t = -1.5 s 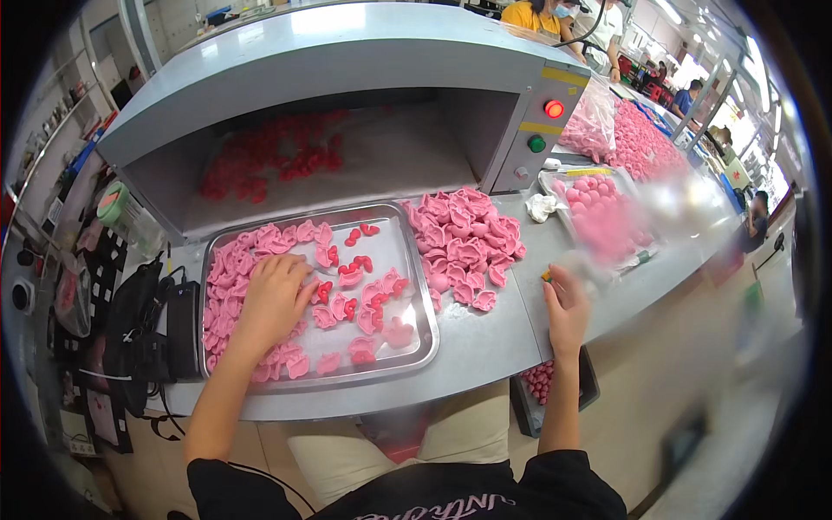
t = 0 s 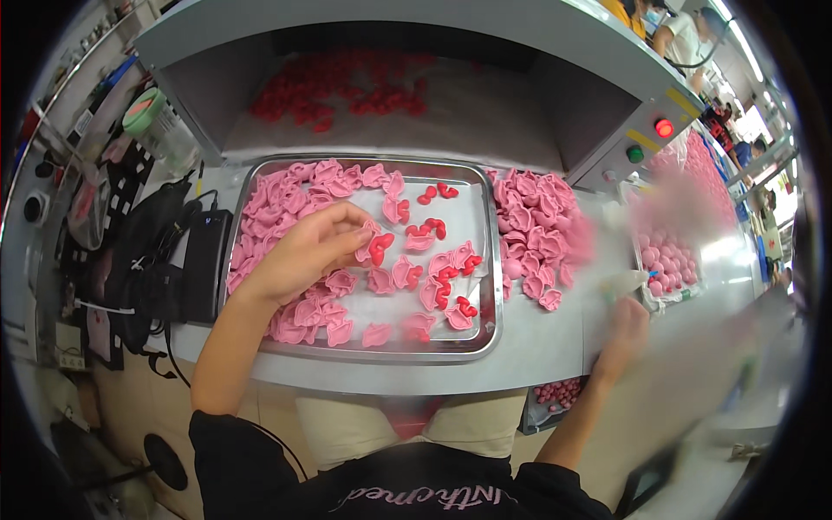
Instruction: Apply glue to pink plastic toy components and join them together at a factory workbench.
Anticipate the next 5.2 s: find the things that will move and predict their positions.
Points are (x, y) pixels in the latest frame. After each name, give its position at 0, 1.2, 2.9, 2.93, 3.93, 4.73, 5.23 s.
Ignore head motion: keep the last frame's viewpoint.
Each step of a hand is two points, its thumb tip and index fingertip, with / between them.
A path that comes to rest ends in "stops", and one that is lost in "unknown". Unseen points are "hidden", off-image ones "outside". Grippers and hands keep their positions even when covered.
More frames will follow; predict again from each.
pink toy shell with red legs: (373, 246) (339, 223) (203, 275) (202, 278) (212, 296) (309, 309) (449, 336)
left hand: (366, 236)/(372, 232) (344, 229)/(335, 183) (199, 304)/(202, 258) (198, 307)/(201, 260) (213, 321)/(210, 269) (314, 330)/(290, 265) (466, 364)/(436, 283)
right hand: (629, 305)/(627, 300) (613, 337)/(618, 329) (344, 471)/(355, 446) (347, 471)/(358, 447) (360, 472)/(370, 456) (370, 466)/(379, 446) (380, 472)/(385, 458)

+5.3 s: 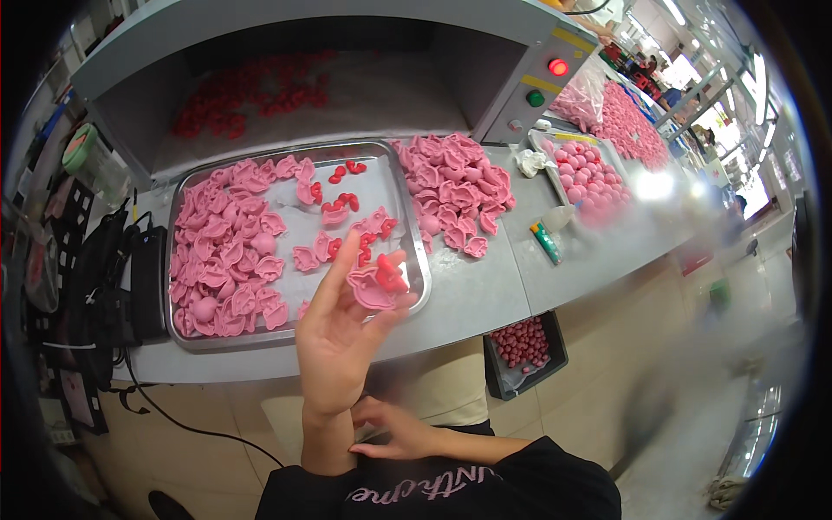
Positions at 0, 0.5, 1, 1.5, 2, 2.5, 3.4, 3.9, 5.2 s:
pink toy shell with red legs: (377, 283) (400, 300) (403, 331) (388, 322) (405, 315) (399, 295) (404, 291) stops
clear glue bottle with blue nozzle: (560, 217) hidden hidden hidden hidden hidden (486, 192) (476, 235) (449, 252)
left hand: (399, 307)/(354, 234) (418, 327)/(396, 259) (393, 361)/(423, 291) (346, 318)/(427, 332) (372, 299)/(427, 333) (368, 294)/(432, 308) (370, 288)/(429, 306) (378, 290)/(441, 311) (378, 289)/(442, 309)
right hand: (357, 453)/(357, 433) (362, 447)/(362, 430) (362, 446)/(360, 436) (379, 440)/(380, 428) (574, 252)/(593, 238) (555, 212)/(589, 203) (507, 192)/(481, 180) (502, 204)/(468, 206) (467, 230)/(457, 223)

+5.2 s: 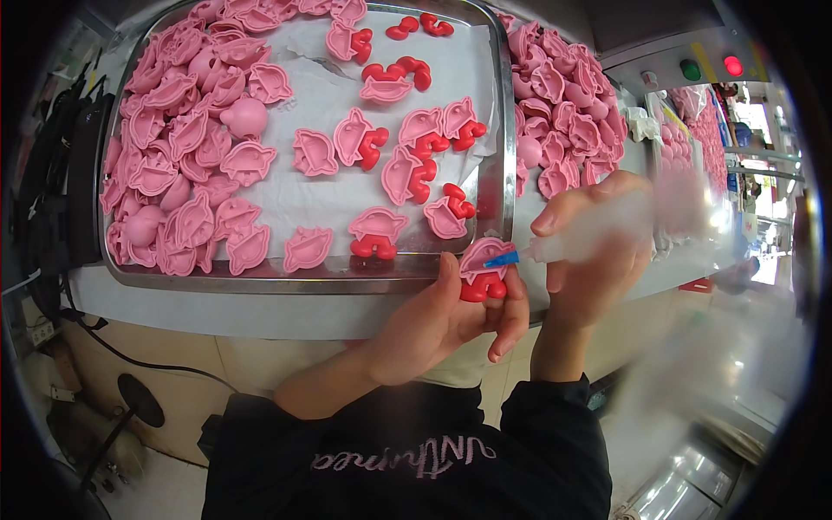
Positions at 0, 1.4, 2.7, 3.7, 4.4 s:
pink toy shell with red legs: (485, 268) (486, 272) (527, 338) (493, 369) (489, 364)
clear glue bottle with blue nozzle: (582, 237) (590, 245) (540, 290) (511, 365) (503, 366)
green lighter with yellow top: (630, 229) (630, 229) (630, 229) (635, 329) (525, 343)
left hand: (434, 245)/(525, 307) (434, 250)/(521, 313) (498, 354)/(541, 338) (500, 362)/(503, 369) (494, 350)/(495, 370)
right hand: (642, 231)/(601, 189) (650, 244)/(606, 198) (561, 318)/(558, 295) (639, 331)/(618, 319) (544, 336)/(516, 346)

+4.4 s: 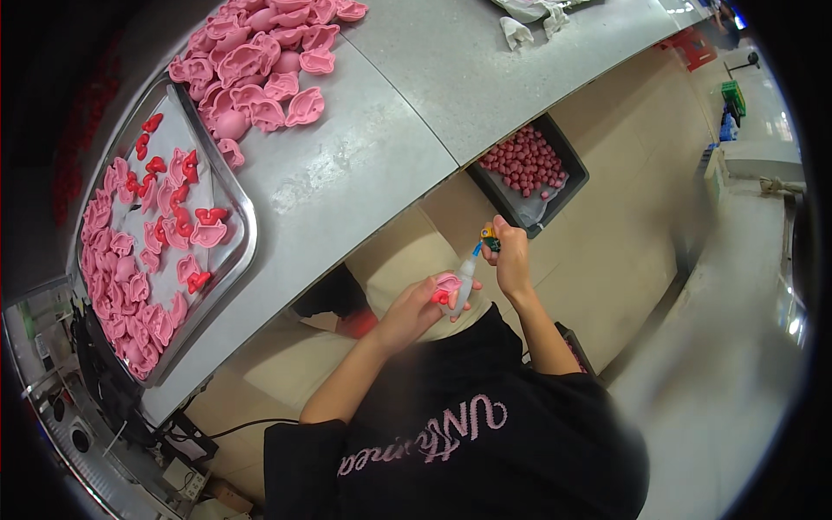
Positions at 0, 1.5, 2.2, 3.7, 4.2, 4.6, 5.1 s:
clear glue bottle with blue nozzle: (464, 282) (464, 281) (463, 280) (465, 279) (467, 275) (471, 272) (498, 244)
green lighter with yellow top: (491, 239) (492, 239) (492, 239) (591, 200) (465, 76) (471, 82) (471, 82)
right hand: (505, 218)/(488, 246) (505, 216)/(487, 243) (506, 216)/(485, 240) (619, 196)/(575, 194) (475, 93)/(469, 51) (491, 275)/(482, 253) (507, 241)/(490, 230)

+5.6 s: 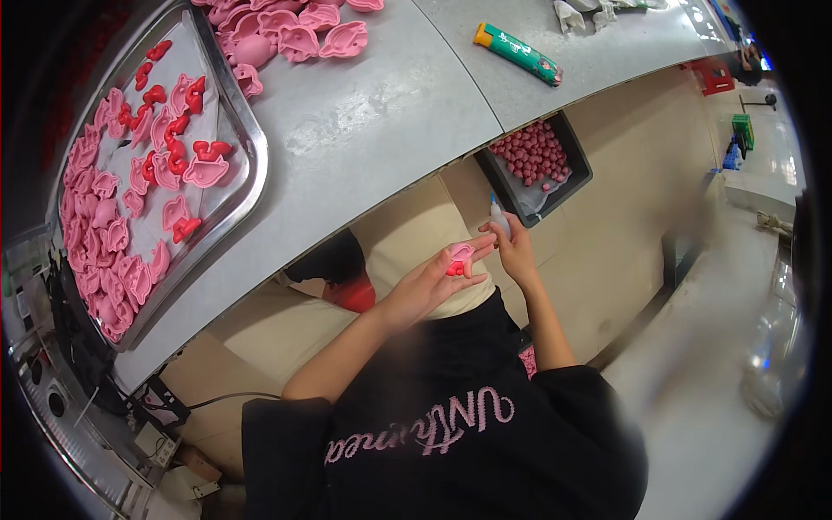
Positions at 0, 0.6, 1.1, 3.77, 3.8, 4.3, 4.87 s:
pink toy shell with red legs: (459, 259) (461, 259) (460, 256) (346, 299) (346, 300) (346, 310) (343, 301)
clear glue bottle with blue nozzle: (501, 221) (500, 221) (497, 225) (456, 258) (459, 259) (452, 262) (445, 251)
left hand: (442, 244)/(475, 264) (443, 243)/(488, 257) (442, 244)/(481, 272) (292, 328)/(377, 244) (293, 331)/(376, 245) (294, 352)/(378, 265) (295, 345)/(371, 261)
right hand: (494, 225)/(493, 216) (493, 226)/(493, 216) (499, 222)/(489, 215) (476, 281)/(471, 221) (479, 279)/(473, 220) (484, 276)/(463, 217) (481, 251)/(449, 205)

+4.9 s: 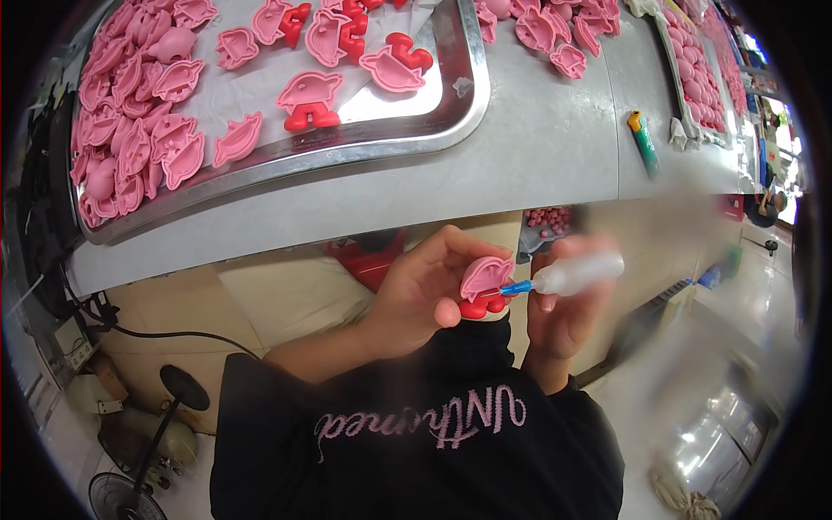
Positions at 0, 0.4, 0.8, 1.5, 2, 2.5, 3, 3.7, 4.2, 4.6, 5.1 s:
clear glue bottle with blue nozzle: (575, 273) (575, 274) (572, 279) (580, 306) (582, 307) (579, 307) (580, 310) (586, 308) (591, 300) (595, 297) (601, 291)
right hand: (608, 285)/(591, 239) (612, 287)/(587, 243) (602, 296)/(584, 248) (599, 344)/(606, 278) (604, 338)/(610, 271) (595, 349)/(608, 281) (596, 350)/(611, 283) (602, 343)/(617, 276) (609, 328)/(620, 266) (613, 326)/(620, 263) (620, 316)/(629, 259)

